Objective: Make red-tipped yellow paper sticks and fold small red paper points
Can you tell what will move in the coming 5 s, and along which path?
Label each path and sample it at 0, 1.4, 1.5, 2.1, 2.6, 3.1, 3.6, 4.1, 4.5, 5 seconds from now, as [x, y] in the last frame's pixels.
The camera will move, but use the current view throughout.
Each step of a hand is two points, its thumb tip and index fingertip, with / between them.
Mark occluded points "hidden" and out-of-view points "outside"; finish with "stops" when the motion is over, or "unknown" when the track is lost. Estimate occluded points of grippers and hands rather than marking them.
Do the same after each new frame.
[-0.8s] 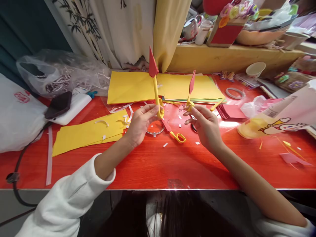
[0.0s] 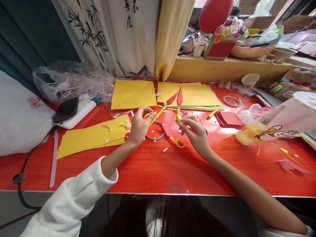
long red-tipped yellow paper stick with loop: [162, 110] [154, 98] [155, 98] [156, 98] [157, 101] [159, 102] [159, 106] [164, 103] stops
short red-tipped yellow paper stick with loop: [179, 109] [174, 134] [174, 134] [183, 113] [183, 112] [178, 121] [178, 123] [185, 113] [187, 113] [181, 116]
short red-tipped yellow paper stick with loop: [172, 138] [172, 138] [172, 138] [181, 116] [181, 114] [185, 113] [182, 116] [184, 114] [180, 123] [174, 130]
left hand: [156, 113]/[153, 112] [153, 111]/[156, 108] [153, 111]/[157, 109] [155, 117]/[157, 107] [159, 123]/[161, 109] [162, 128]/[164, 116] [164, 129]/[167, 120] [164, 129]/[165, 114] [163, 128]/[161, 112] [161, 129]/[163, 113]
right hand: [181, 124]/[177, 123] [179, 140]/[183, 136] [176, 145]/[181, 133] [184, 126]/[183, 121] [185, 123]/[184, 119] [183, 123]/[180, 117] [186, 125]/[181, 123] [187, 123]/[184, 108] [190, 122]/[194, 102] [177, 130]/[178, 118]

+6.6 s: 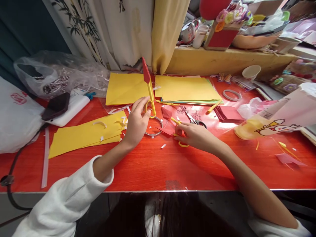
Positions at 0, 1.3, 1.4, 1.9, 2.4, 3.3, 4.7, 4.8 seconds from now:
long red-tipped yellow paper stick with loop: [150, 89] [169, 115] stops
short red-tipped yellow paper stick with loop: [175, 135] [181, 117] [180, 116] [174, 115] [168, 116] [171, 126] [176, 135] [176, 136]
left hand: [150, 111]/[151, 96] [169, 125]/[171, 119] [170, 126]/[172, 121] [168, 124]/[172, 123] [167, 125]/[172, 126] [169, 131]/[162, 131] [171, 136]/[174, 135] [171, 136]/[172, 137]
right hand: [176, 135]/[178, 135] [180, 116]/[183, 122] [178, 118]/[181, 123] [174, 123]/[167, 118] [172, 125]/[166, 122] [169, 132]/[177, 135] [173, 136]/[178, 139] [174, 138]/[180, 143]

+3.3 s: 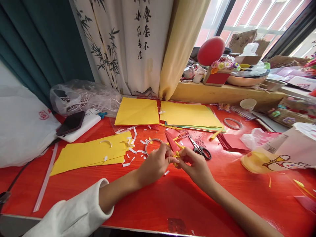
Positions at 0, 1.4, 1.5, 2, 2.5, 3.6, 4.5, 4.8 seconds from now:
long red-tipped yellow paper stick with loop: [177, 138] [177, 138] [177, 138] [177, 138] [177, 138] hidden [168, 144] [168, 126]
short red-tipped yellow paper stick with loop: [176, 152] [181, 161] [180, 163] [178, 166] [172, 141] [174, 143] [178, 142] [176, 147]
left hand: [174, 157]/[167, 156] [177, 163]/[179, 163] [176, 163]/[177, 164] [173, 162]/[176, 166] [176, 150]/[171, 152] [177, 157]/[167, 160] [164, 149]/[161, 147] [160, 139]/[157, 138]
right hand: [174, 158]/[182, 162] [178, 163]/[183, 166] [179, 165]/[185, 172] [178, 167]/[180, 174] [178, 152]/[173, 162] [175, 160]/[174, 164] [184, 149]/[185, 151] [184, 151]/[182, 151]

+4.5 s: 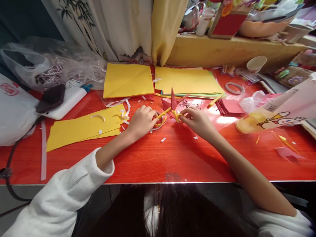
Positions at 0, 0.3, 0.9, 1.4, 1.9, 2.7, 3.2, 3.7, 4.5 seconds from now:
long red-tipped yellow paper stick with loop: [164, 113] [163, 93] [152, 82] [151, 83] [172, 99] [289, 7] [246, 82] hidden hidden
short red-tipped yellow paper stick with loop: [170, 109] [174, 111] [177, 109] [179, 93] [160, 114] [248, 40] [245, 83] hidden hidden
short red-tipped yellow paper stick with loop: [174, 111] [173, 117] [173, 119] [206, 107] [170, 135] [238, 58] [238, 87] hidden hidden
left hand: [159, 118]/[157, 118] [154, 108]/[151, 108] [152, 102]/[149, 102] [159, 108]/[155, 108] [171, 119]/[166, 121] [166, 115]/[167, 122] [167, 116]/[167, 123] [162, 108]/[164, 115] [152, 61]/[152, 60]
right hand: [181, 117]/[181, 119] [180, 119]/[178, 120] [182, 118]/[179, 118] [191, 109]/[186, 98] [170, 124]/[167, 116] [253, 38]/[258, 30] [250, 67]/[263, 67] unknown

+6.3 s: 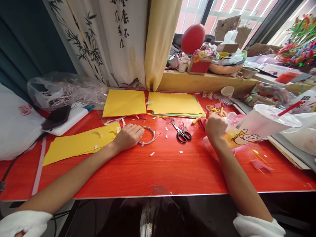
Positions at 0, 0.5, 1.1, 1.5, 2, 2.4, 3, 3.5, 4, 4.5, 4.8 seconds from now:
thin roll of double-sided tape: [147, 136] [147, 136] [147, 136] [147, 136] [138, 137] [140, 130] [132, 121] [133, 122] [158, 135] [152, 139] [154, 137]
small red paper square: [204, 121] [196, 112] [166, 127] [160, 126] [156, 124] stops
left hand: [141, 134]/[142, 132] [146, 145]/[144, 141] [144, 142]/[138, 141] [135, 122]/[133, 125] [133, 131]/[130, 132] [132, 128]/[131, 127] [134, 126]/[134, 129] [132, 125]/[133, 127] [148, 147]/[151, 145] [146, 133]/[148, 130] [145, 135]/[146, 137]
right hand: [212, 119]/[210, 119] [204, 110]/[204, 111] [174, 125]/[173, 118] [171, 125]/[168, 121] [164, 134]/[163, 126] [159, 139]/[156, 135] [159, 140]/[156, 134] [159, 140]/[156, 134] [159, 139]/[154, 138] [153, 148]/[152, 154] [153, 146]/[154, 153]

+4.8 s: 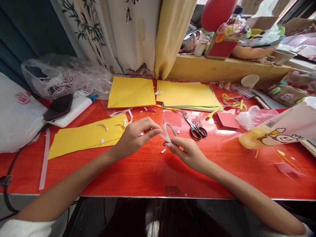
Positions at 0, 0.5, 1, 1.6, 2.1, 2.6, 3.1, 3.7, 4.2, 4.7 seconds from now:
thin roll of double-sided tape: [170, 134] [176, 128] [184, 122] [179, 123] [180, 123] [176, 128] [176, 132] [185, 141] [210, 181] outside
left hand: [160, 131]/[161, 134] [158, 129]/[159, 126] [166, 151]/[163, 151] [165, 155]/[167, 154] [147, 122]/[148, 116] [161, 137]/[161, 133] [159, 133]/[165, 130] [165, 149]/[162, 152] [165, 142]/[163, 145] [218, 180]/[222, 187]
right hand: [167, 144]/[168, 151] [173, 136]/[170, 141] [179, 127]/[177, 132] [175, 132]/[174, 135] [176, 132]/[172, 132] [173, 138]/[172, 140] [173, 137]/[169, 136] [172, 149]/[179, 151] [177, 145]/[181, 146] [234, 217]/[228, 218]

